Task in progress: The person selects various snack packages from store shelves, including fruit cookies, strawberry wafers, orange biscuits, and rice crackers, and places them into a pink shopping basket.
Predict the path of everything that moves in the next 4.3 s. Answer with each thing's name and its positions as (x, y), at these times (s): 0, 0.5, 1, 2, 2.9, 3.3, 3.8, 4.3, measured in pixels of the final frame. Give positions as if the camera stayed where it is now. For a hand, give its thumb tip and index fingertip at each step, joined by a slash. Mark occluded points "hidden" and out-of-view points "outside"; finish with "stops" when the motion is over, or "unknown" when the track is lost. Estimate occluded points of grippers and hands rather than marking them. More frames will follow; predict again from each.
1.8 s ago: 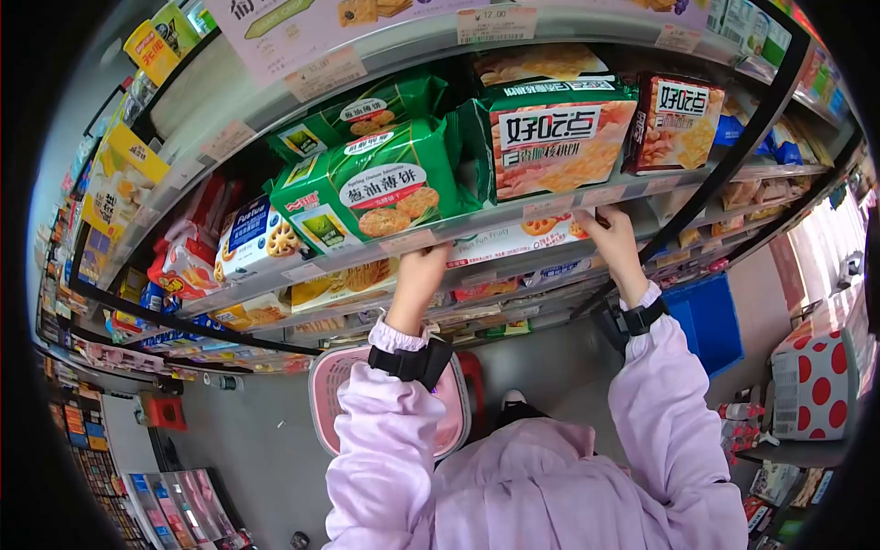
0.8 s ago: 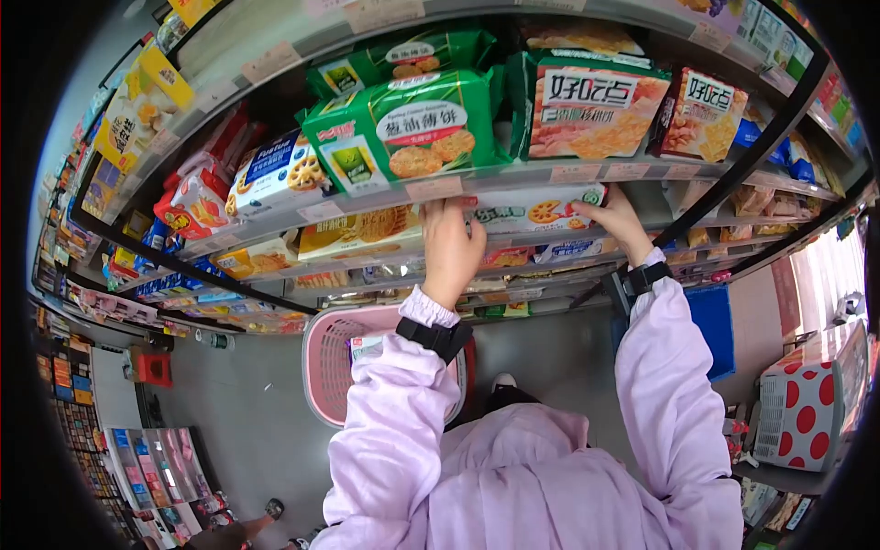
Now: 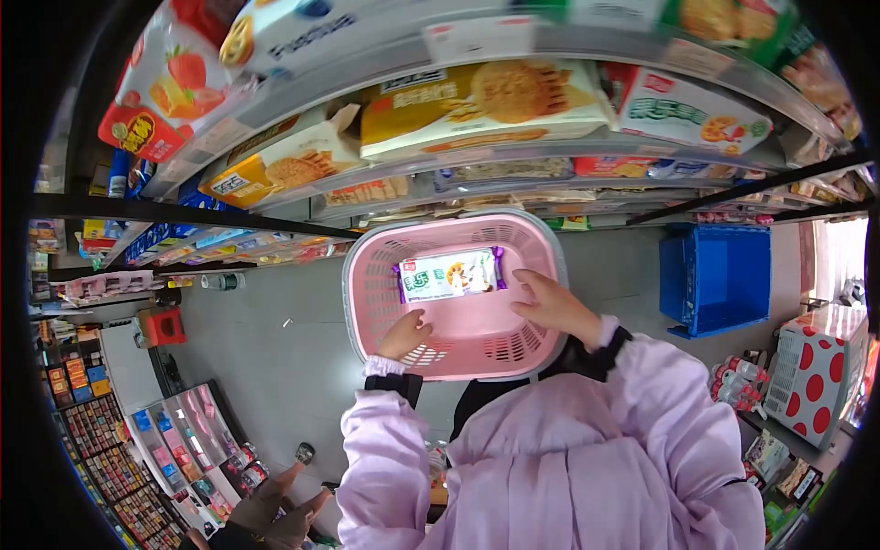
white and purple blueberry fruit cookie pack: (450, 275) (435, 271) (446, 270) (668, 442) (855, 270) (853, 217) (856, 203) (862, 230)
white and purple blueberry fruit cookie pack: hidden (443, 251) hidden hidden hidden (851, 183) (853, 167) (852, 189)
left hand: (431, 326)/(422, 311) (409, 270)/(406, 280) (412, 271)/(412, 277) (530, 389)/(521, 367) (806, 233)/(791, 213) (797, 178)/(782, 167) (786, 168)/(770, 156) (801, 213)/(782, 177)
right hand: (515, 307)/(517, 275) (482, 264)/(489, 267) (479, 267)/(483, 266) (686, 383)/(681, 362) (844, 275)/(836, 271) (848, 242)/(841, 242) (849, 215)/(841, 216) (848, 241)/(842, 235)

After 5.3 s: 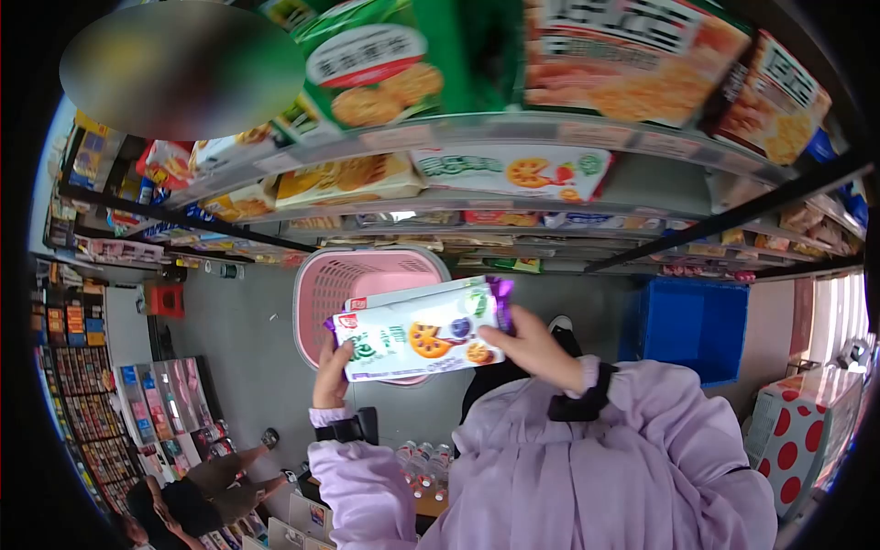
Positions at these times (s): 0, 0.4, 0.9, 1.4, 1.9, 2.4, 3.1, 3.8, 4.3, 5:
white and purple blueberry fruit cookie pack: (419, 334) (357, 313) (383, 306) (353, 306) (487, 310) (685, 216) (704, 195) (700, 186) (680, 178) (649, 167)
white and purple blueberry fruit cookie pack: (407, 294) hidden hidden hidden hidden (393, 312) stops
left hand: (349, 343)/(346, 321) (326, 314)/(333, 316) (365, 307)/(368, 308) (331, 316)/(337, 314) (393, 347)/(392, 300) (630, 245)/(604, 211) (676, 205)/(652, 186) (646, 209)/(638, 167) (651, 212)/(663, 163) (480, 335)/(481, 308)
right hand: (481, 331)/(488, 321) (391, 305)/(392, 309) (408, 298)/(414, 304) (382, 305)/(387, 308) (581, 316)/(568, 287) (728, 258)/(695, 248) (714, 208)/(700, 197) (683, 211)/(685, 182) (672, 174)/(668, 156) (535, 299)/(524, 276)

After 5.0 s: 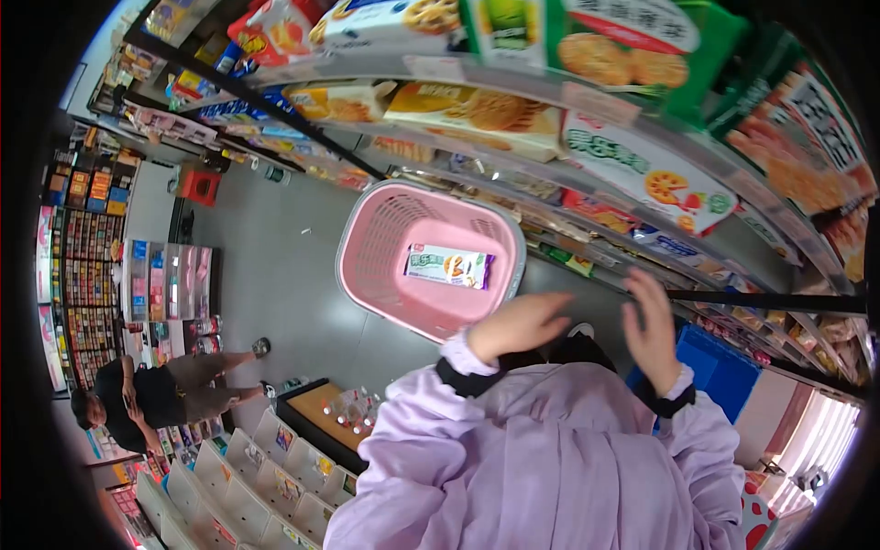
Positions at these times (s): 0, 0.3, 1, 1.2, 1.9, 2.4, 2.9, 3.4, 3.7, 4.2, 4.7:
white and purple blueberry fruit cookie pack: (448, 265) (448, 265) (451, 267) (440, 261) (537, 297) (752, 262) (755, 249) (769, 257) stops
left hand: (563, 323)/(569, 297) (405, 268)/(404, 260) (421, 256)/(416, 261) (411, 252)/(403, 255) (458, 312)/(451, 304) (712, 287)/(706, 277) (725, 254)/(721, 251) (748, 247)/(746, 234) (742, 255)/(744, 233) (617, 384)/(626, 353) (370, 439)/(369, 415)
right hand: (630, 307)/(630, 282) (450, 293)/(450, 273) (469, 271)/(473, 275) (460, 273)/(465, 275) (622, 321)/(629, 312) (786, 315)/(803, 294) (771, 309)/(794, 296) (786, 281)/(800, 254) (781, 272)/(788, 244) (685, 380)/(696, 350) (393, 441)/(386, 425)

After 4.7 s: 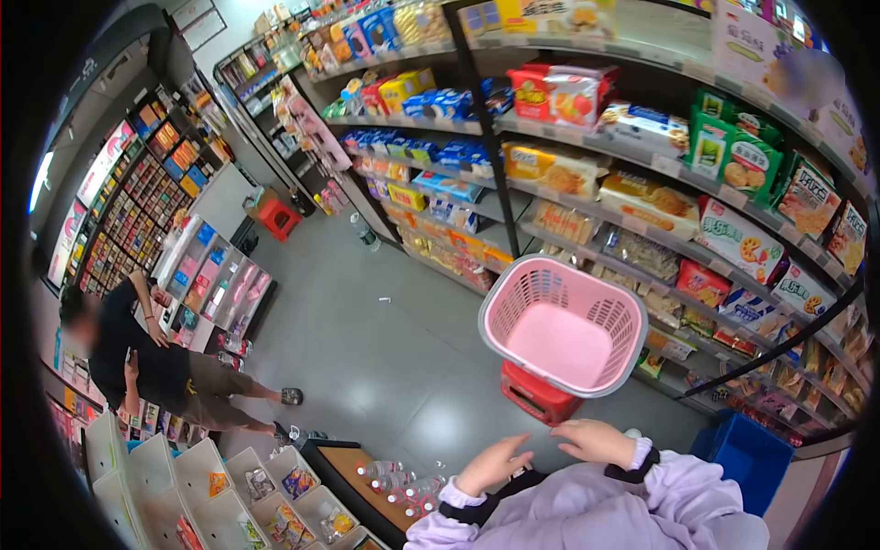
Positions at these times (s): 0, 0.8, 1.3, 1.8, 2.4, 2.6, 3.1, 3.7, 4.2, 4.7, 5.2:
pink strawberry wafer pack: hidden hidden hidden hidden (362, 171) (362, 170) (361, 168) (374, 191) (451, 237) (542, 325) (549, 339)
left hand: (529, 456)/(527, 434) (392, 346)/(394, 337) (371, 243)/(376, 240) (352, 185)/(354, 183) (361, 166)/(359, 170) (360, 163)/(360, 171) (358, 170)/(355, 171) (359, 190)/(365, 189) (428, 223)/(440, 223) (518, 303)/(529, 307) (531, 312)/(532, 312)
right hand: (565, 449)/(557, 436) (444, 330)/(440, 324) (422, 238)/(423, 236) (357, 182)/(362, 174) (361, 163)/(369, 163) (364, 166)/(372, 166) (362, 162)/(369, 164) (385, 182)/(390, 189) (465, 246)/(479, 252) (565, 340)/(566, 346) (569, 360)/(570, 363)

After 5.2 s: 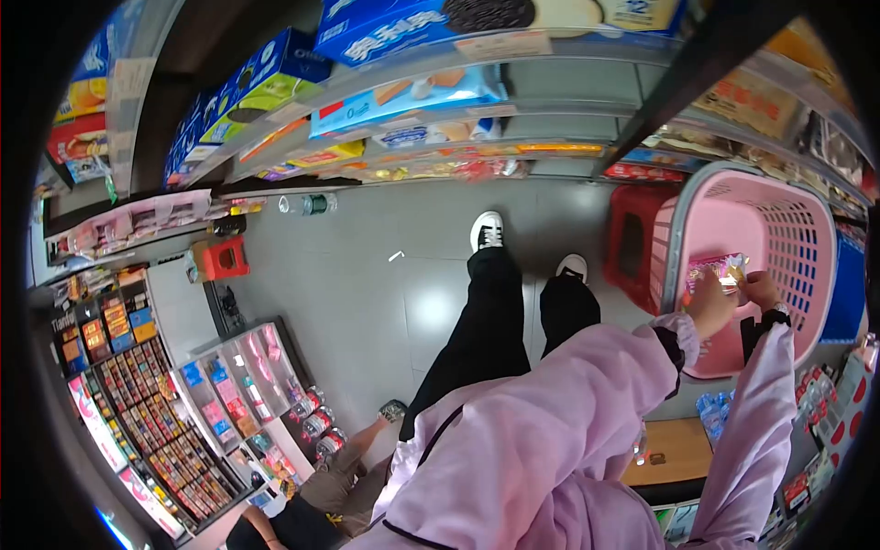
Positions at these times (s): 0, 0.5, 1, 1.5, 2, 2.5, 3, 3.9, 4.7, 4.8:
pink strawberry wafer pack: (716, 272) hidden hidden hidden hidden hidden hidden (744, 388) hidden hidden
pink strawberry wafer pack: hidden hidden hidden hidden hidden hidden (221, 194) (601, 390) (709, 278) (704, 277)
left hand: (727, 293)/(716, 276) (673, 291)/(684, 281) (272, 253)/(278, 235) (215, 186)/(218, 172) (220, 178)/(220, 167) (204, 175)/(213, 168) (215, 208)/(225, 196) (513, 401)/(544, 349) (710, 292)/(689, 279) (706, 291)/(680, 282)
right hand: (740, 285)/(740, 286) (744, 279)/(747, 268) (408, 283)/(401, 251) (228, 184)/(225, 164) (246, 147)/(256, 132) (214, 172)/(218, 163) (211, 233)/(212, 217) (658, 458)/(666, 401) (737, 294)/(736, 286) (727, 293)/(726, 287)

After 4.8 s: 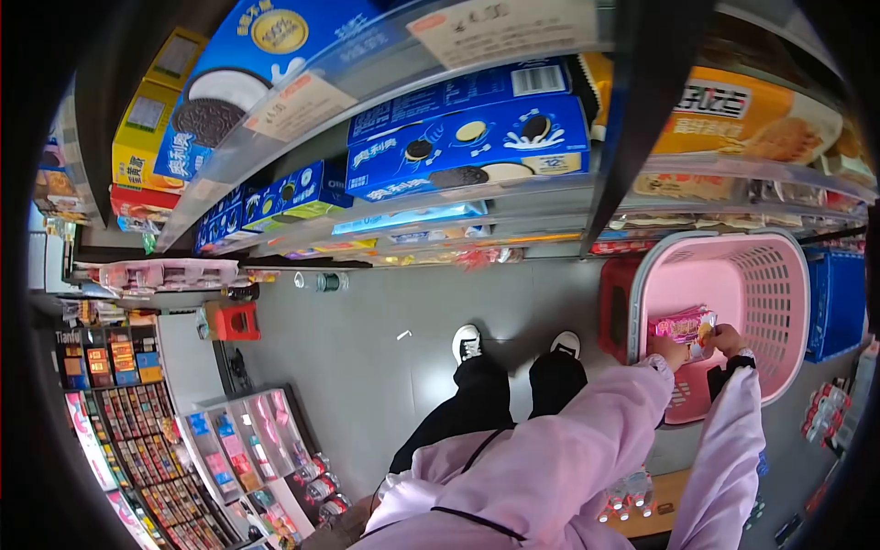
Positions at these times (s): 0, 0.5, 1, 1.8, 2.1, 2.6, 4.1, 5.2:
orange and white biscuit pack: (255, 252) (255, 252) (255, 252) (264, 247) (266, 298) (427, 380) (692, 348) (692, 348)
light blue wafer pack: (410, 216) (410, 216) (410, 216) (410, 216) (410, 216) (410, 216) (410, 216) (464, 327)
left hand: (682, 347)/(659, 342) (674, 364)/(687, 352) (301, 306)/(311, 297) (259, 241)/(264, 236) (258, 316)/(267, 313) (366, 396)/(365, 357) (390, 286)/(392, 266) (370, 340)/(370, 315)
right hand: (704, 345)/(704, 339) (709, 333)/(712, 314) (349, 337)/(338, 299) (298, 239)/(308, 231) (297, 307)/(306, 286) (509, 433)/(524, 411) (517, 313)/(521, 276) (519, 394)/(542, 364)

